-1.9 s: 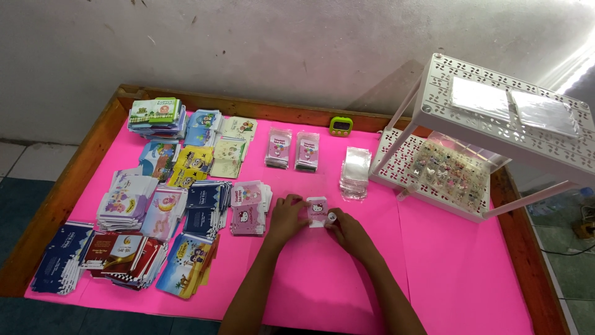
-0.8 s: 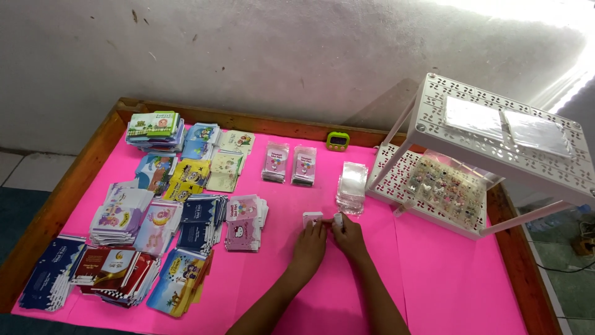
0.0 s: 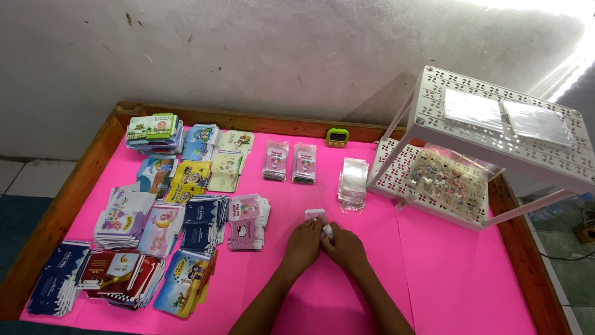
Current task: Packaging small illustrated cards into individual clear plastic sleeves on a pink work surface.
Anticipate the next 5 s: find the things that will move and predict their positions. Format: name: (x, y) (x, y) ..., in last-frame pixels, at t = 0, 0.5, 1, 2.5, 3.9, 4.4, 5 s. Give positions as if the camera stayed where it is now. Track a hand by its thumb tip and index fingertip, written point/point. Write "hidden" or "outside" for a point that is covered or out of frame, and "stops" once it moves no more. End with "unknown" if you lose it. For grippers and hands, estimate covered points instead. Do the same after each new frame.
glue stick: (328, 231) (329, 243) (323, 226) (330, 226) (339, 236) (381, 209) (383, 203)
left hand: (320, 237)/(320, 220) (312, 241)/(317, 222) (305, 236)/(317, 220) (305, 231)/(311, 225) (306, 232)/(306, 215) (306, 232)/(305, 216) (329, 205)/(332, 198)
right hand: (323, 238)/(331, 234) (328, 250)/(333, 246) (320, 233)/(327, 228) (326, 231)/(328, 222) (334, 243)/(333, 228) (373, 214)/(379, 208) (371, 209)/(382, 203)

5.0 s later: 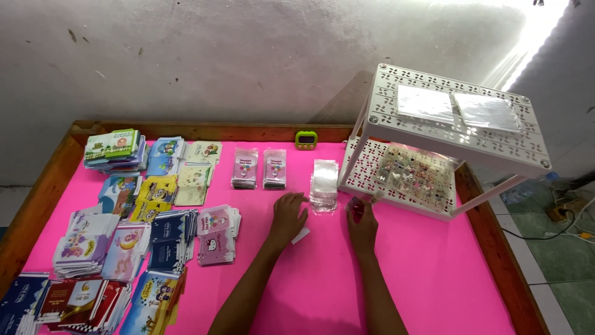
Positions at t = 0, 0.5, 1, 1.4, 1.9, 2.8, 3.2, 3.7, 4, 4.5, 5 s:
pink Hello Kitty card envelope: (298, 234) (298, 234) (298, 234) (298, 234) (298, 234) (298, 234) (286, 220) (297, 228) (302, 227) (323, 217) (318, 216)
clear plastic sleeve: (324, 178) (324, 178) (325, 176) (325, 183) (326, 203) (296, 240) (295, 240) (290, 236) (290, 231) (294, 219) (295, 227)
left hand: (306, 210)/(308, 202) (319, 195)/(320, 194) (314, 199)/(316, 196) (313, 185)/(307, 186) (320, 209)/(317, 203) (291, 228)/(293, 226) (286, 228)/(289, 226) (286, 227)/(290, 229) (288, 225)/(293, 226) (293, 227)/(287, 220) (298, 232)/(292, 224)
right hand: (347, 210)/(358, 202) (347, 210)/(357, 201) (347, 209)/(356, 199) (347, 204)/(363, 196) (327, 223)/(342, 207) (307, 232)/(309, 213) (310, 225)/(304, 213) (299, 227)/(309, 213) (304, 227)/(309, 216) (326, 216)/(332, 210) (318, 217)/(326, 208)

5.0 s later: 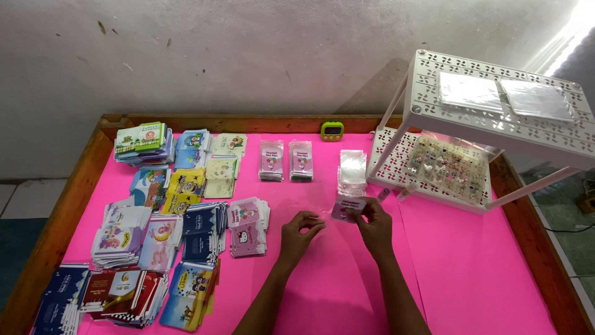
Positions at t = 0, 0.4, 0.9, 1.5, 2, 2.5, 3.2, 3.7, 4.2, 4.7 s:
pink Hello Kitty card envelope: (348, 209) (332, 210) (321, 212) (317, 224) (312, 232) (306, 237) (313, 237) (317, 235) (299, 199) (269, 161)
clear plastic sleeve: (322, 221) (321, 226) (320, 226) (317, 227) (312, 232) (306, 236) (313, 236) (317, 232) (299, 197) (269, 159)
left hand: (325, 226)/(318, 218) (324, 227)/(320, 218) (328, 228)/(323, 232) (321, 225)/(320, 227) (306, 210)/(308, 234) (303, 211)/(316, 213) (307, 212)/(320, 211) (317, 211)/(326, 207) (289, 193)/(286, 186) (259, 158)/(254, 157)
right hand: (345, 210)/(353, 202) (334, 210)/(335, 198) (322, 211)/(324, 195) (326, 216)/(325, 210) (323, 220)/(319, 214) (314, 231)/(313, 223) (316, 231)/(317, 218) (323, 224)/(323, 220) (328, 218)/(337, 204) (323, 218)/(328, 205)

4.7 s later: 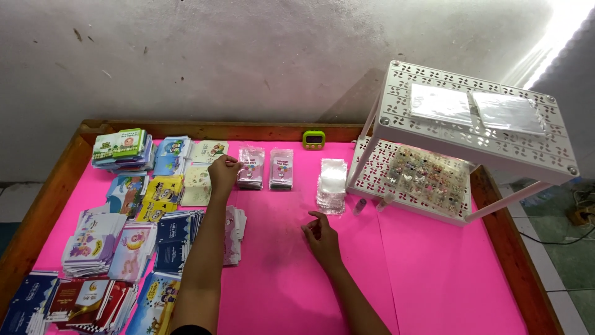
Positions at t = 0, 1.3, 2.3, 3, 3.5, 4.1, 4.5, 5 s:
glue stick: (360, 206) (360, 206) (360, 206) (360, 206) (346, 203) (297, 234) (287, 229) (287, 233)
pink Hello Kitty card envelope: (232, 234) (221, 233) (226, 227) (301, 237) stops
left hand: (241, 166)/(236, 164) (224, 218)/(227, 203) (229, 208)/(232, 206) (280, 243)/(286, 244) (283, 241)/(285, 229) (288, 247)/(288, 233) (288, 250)/(285, 230) (288, 252)/(286, 227)
right hand: (303, 228)/(309, 215) (304, 227)/(309, 216) (303, 227)/(308, 215) (351, 210)/(369, 199) (338, 210)/(347, 202) (297, 239)/(298, 228) (287, 236)/(284, 226) (288, 240)/(283, 229)

